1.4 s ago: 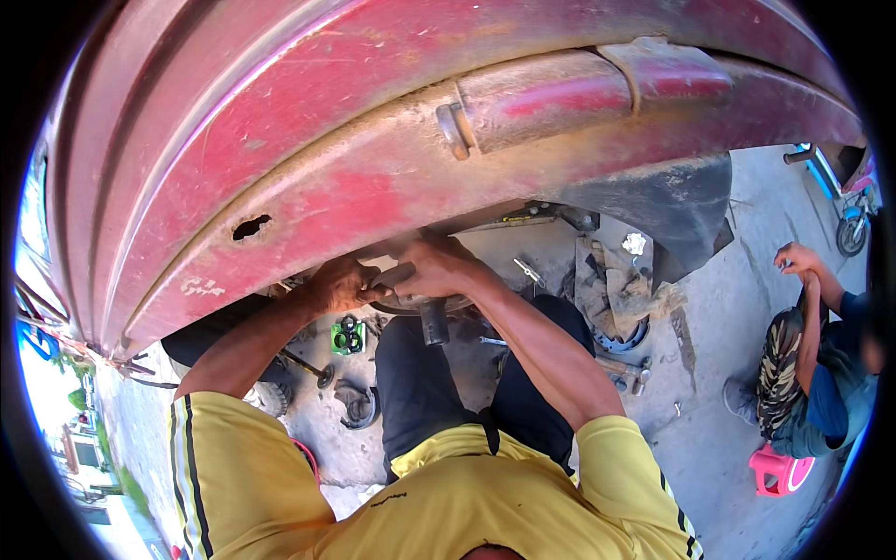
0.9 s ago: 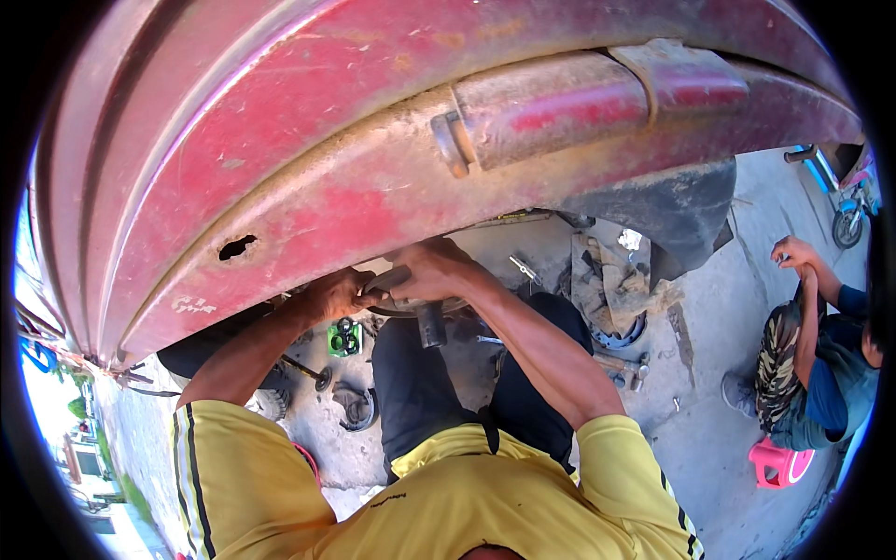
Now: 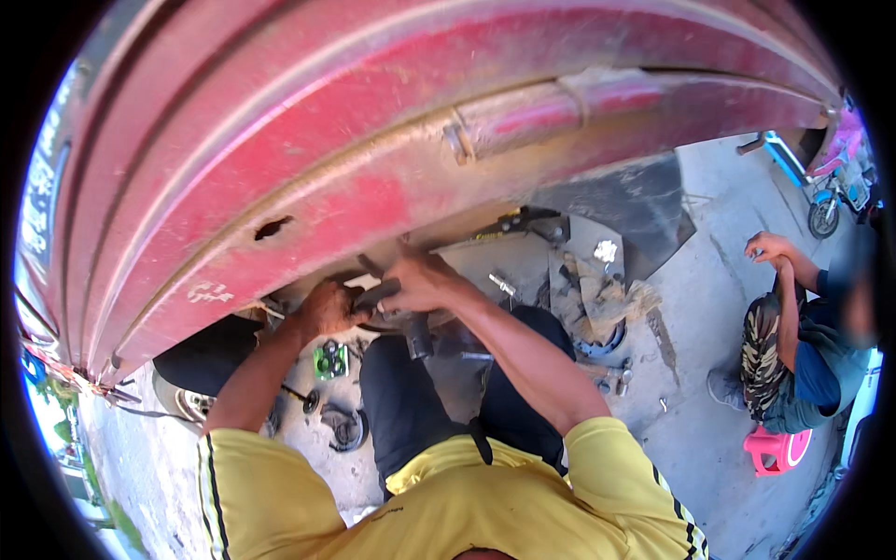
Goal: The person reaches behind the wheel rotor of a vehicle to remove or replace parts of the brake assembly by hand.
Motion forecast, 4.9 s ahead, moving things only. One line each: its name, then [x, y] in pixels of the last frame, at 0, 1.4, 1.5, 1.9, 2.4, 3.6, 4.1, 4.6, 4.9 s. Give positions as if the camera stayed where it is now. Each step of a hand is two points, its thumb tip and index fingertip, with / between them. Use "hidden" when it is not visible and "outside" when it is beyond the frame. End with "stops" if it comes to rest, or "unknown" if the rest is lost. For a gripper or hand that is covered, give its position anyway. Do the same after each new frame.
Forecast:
metal spanner: hidden [362, 302] [396, 331] [495, 282] [460, 254] [431, 261] [431, 262] [422, 263] [419, 262]
dark L-shaped socket wrench: [377, 284] [378, 282] [378, 282] [383, 276] [371, 269] stops
left hand: [368, 319]/[360, 303] [353, 305]/[352, 318] [383, 331]/[381, 336] [420, 310]/[410, 267] [412, 313]/[394, 273] [412, 315]/[397, 276] [416, 312]/[400, 280] [411, 315]/[403, 274] [408, 316]/[394, 283]
right hand: [386, 307]/[390, 285] [400, 346]/[388, 340] [396, 345]/[384, 336] [493, 270]/[481, 272] [465, 262]/[462, 252] [435, 268]/[430, 262] [434, 263]/[433, 254] [424, 257]/[424, 251] [418, 261]/[419, 251]

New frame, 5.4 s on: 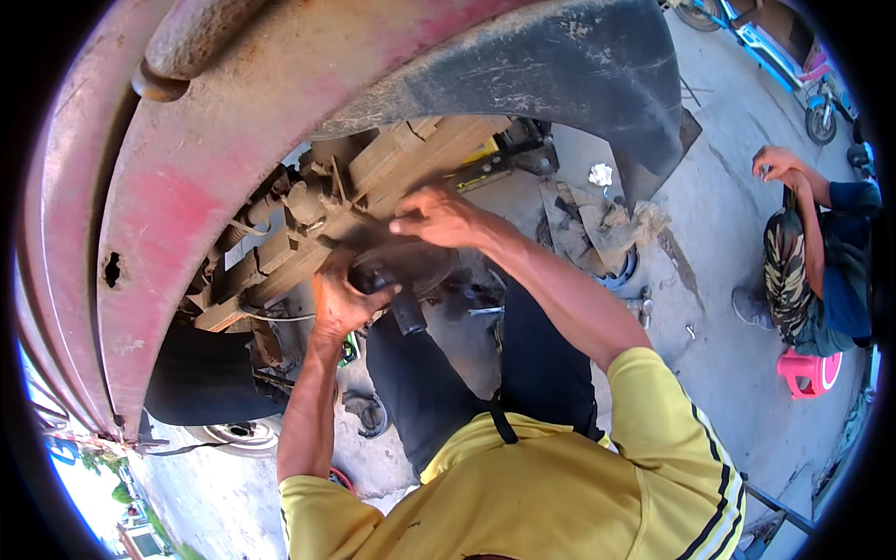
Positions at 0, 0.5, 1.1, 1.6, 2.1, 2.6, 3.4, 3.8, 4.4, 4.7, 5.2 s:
metal spanner: hidden hidden hidden hidden hidden hidden [408, 233] [410, 233] [427, 225] [406, 223] [377, 234]
right hand: [396, 235]/[405, 222] [383, 234]/[405, 228] [386, 231]/[398, 230] [384, 226]/[398, 231] [391, 235]/[431, 234] [393, 244]/[435, 235] [401, 232]/[424, 237] [421, 243]/[403, 235] [438, 210]/[434, 215] [415, 219]/[424, 212] [363, 225]/[368, 209]

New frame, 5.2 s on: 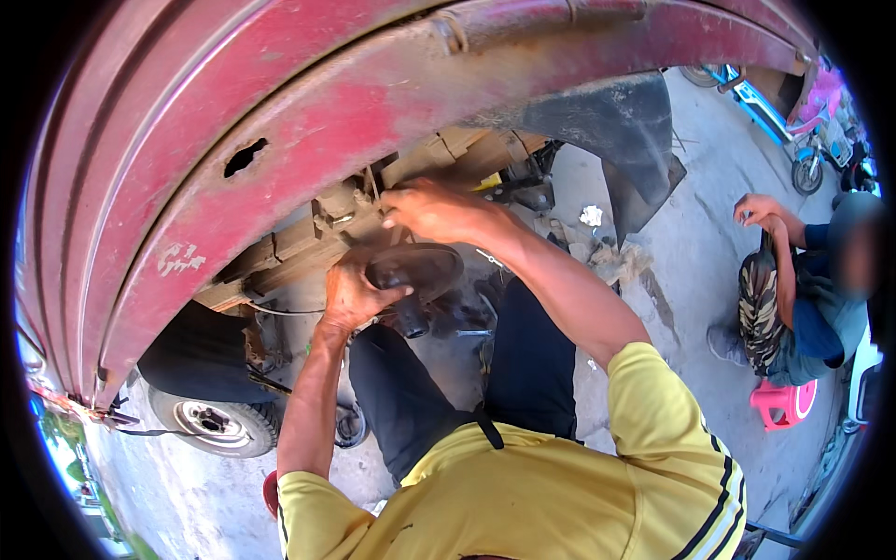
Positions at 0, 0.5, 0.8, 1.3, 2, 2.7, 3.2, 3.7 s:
metal spanner: [393, 232] [414, 231] [395, 238] [397, 235] hidden hidden [417, 250] [427, 235]
right hand: [383, 221]/[387, 208] [419, 226]/[423, 223] [392, 225]/[396, 212] [393, 221]/[406, 208] [400, 233]/[407, 226] [404, 234]/[408, 227] [432, 243]/[431, 252] [433, 234]/[430, 235]

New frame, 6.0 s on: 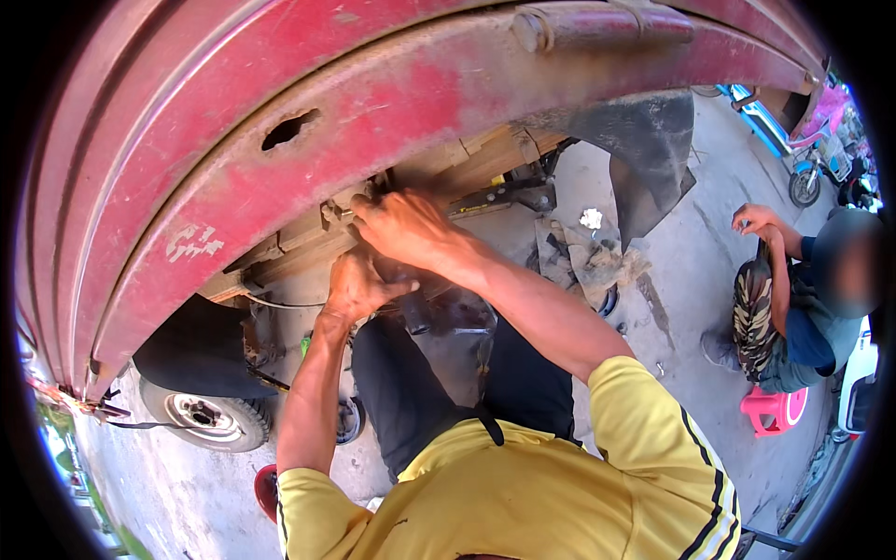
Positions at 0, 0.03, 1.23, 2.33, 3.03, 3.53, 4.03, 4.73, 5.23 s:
metal spanner: hidden hidden [437, 242] [423, 224] hidden hidden hidden [439, 246] [435, 240]
left hand: [412, 290]/[387, 260] [411, 290]/[386, 259] [412, 288]/[395, 249] [413, 289]/[392, 242] [414, 287]/[397, 238] [411, 289]/[395, 241] [415, 289]/[397, 242] [409, 291]/[395, 251] [412, 293]/[392, 251]
right hand: [368, 226]/[365, 210] [367, 226]/[364, 210] [449, 231]/[450, 237] [436, 204]/[440, 199] [374, 219]/[386, 201] [390, 215]/[404, 202] [399, 212]/[412, 193] [437, 243]/[430, 246] [446, 232]/[437, 233]

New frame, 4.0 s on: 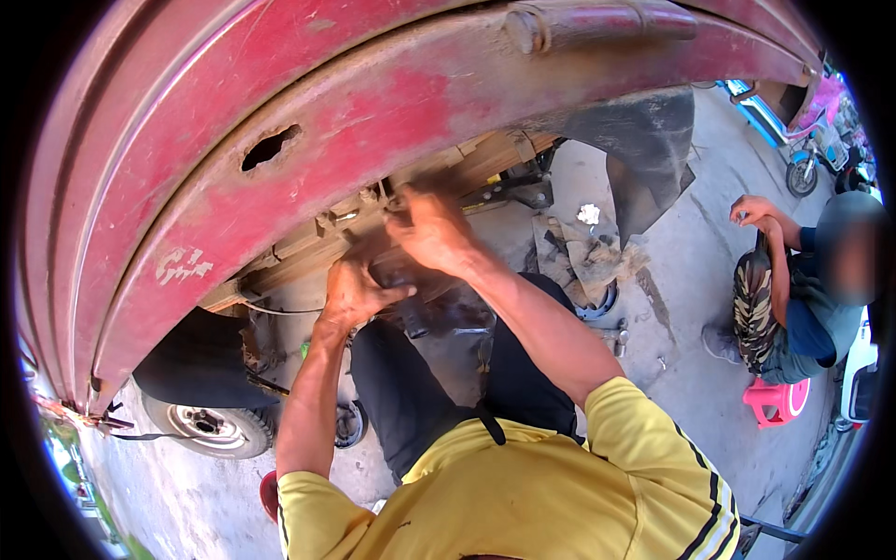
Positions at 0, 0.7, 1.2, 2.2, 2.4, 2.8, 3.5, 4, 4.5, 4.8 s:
metal spanner: hidden [431, 248] [427, 242] hidden hidden [410, 231] [414, 235] [416, 238] [410, 238] [406, 237]
right hand: [388, 217]/[400, 197] [429, 245]/[422, 248] [437, 234]/[429, 235] [351, 229]/[349, 207] [372, 223]/[369, 197] [414, 215]/[420, 203] [371, 225]/[374, 207] [421, 221]/[430, 211] [435, 242]/[424, 242] [430, 242]/[425, 245]

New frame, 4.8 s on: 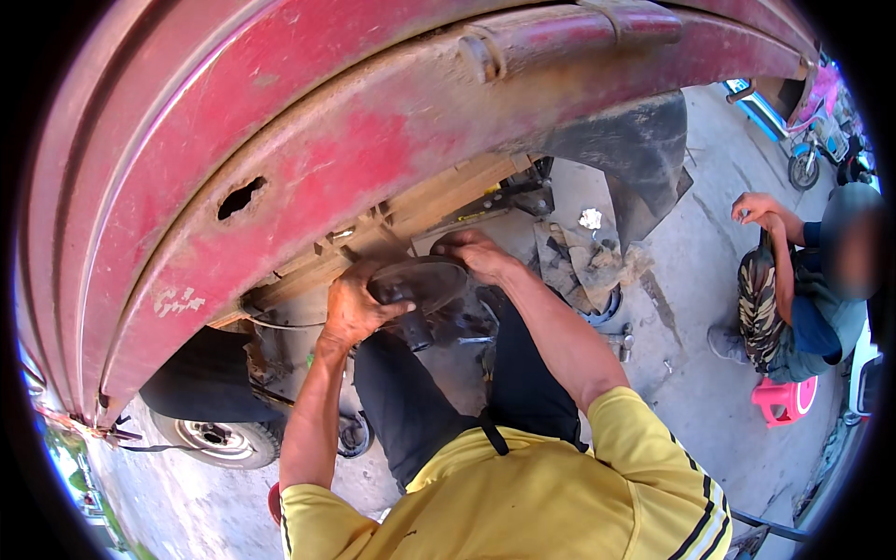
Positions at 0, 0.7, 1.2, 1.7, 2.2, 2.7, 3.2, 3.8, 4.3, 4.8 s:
right hand: [436, 252]/[431, 255] [397, 231]/[399, 209] [396, 224]/[401, 213] [438, 259]/[429, 255] [446, 256]/[438, 256] [429, 219]/[432, 215] [387, 233]/[374, 221] [352, 236]/[345, 230] [368, 225]/[371, 219] [443, 273]/[427, 265]

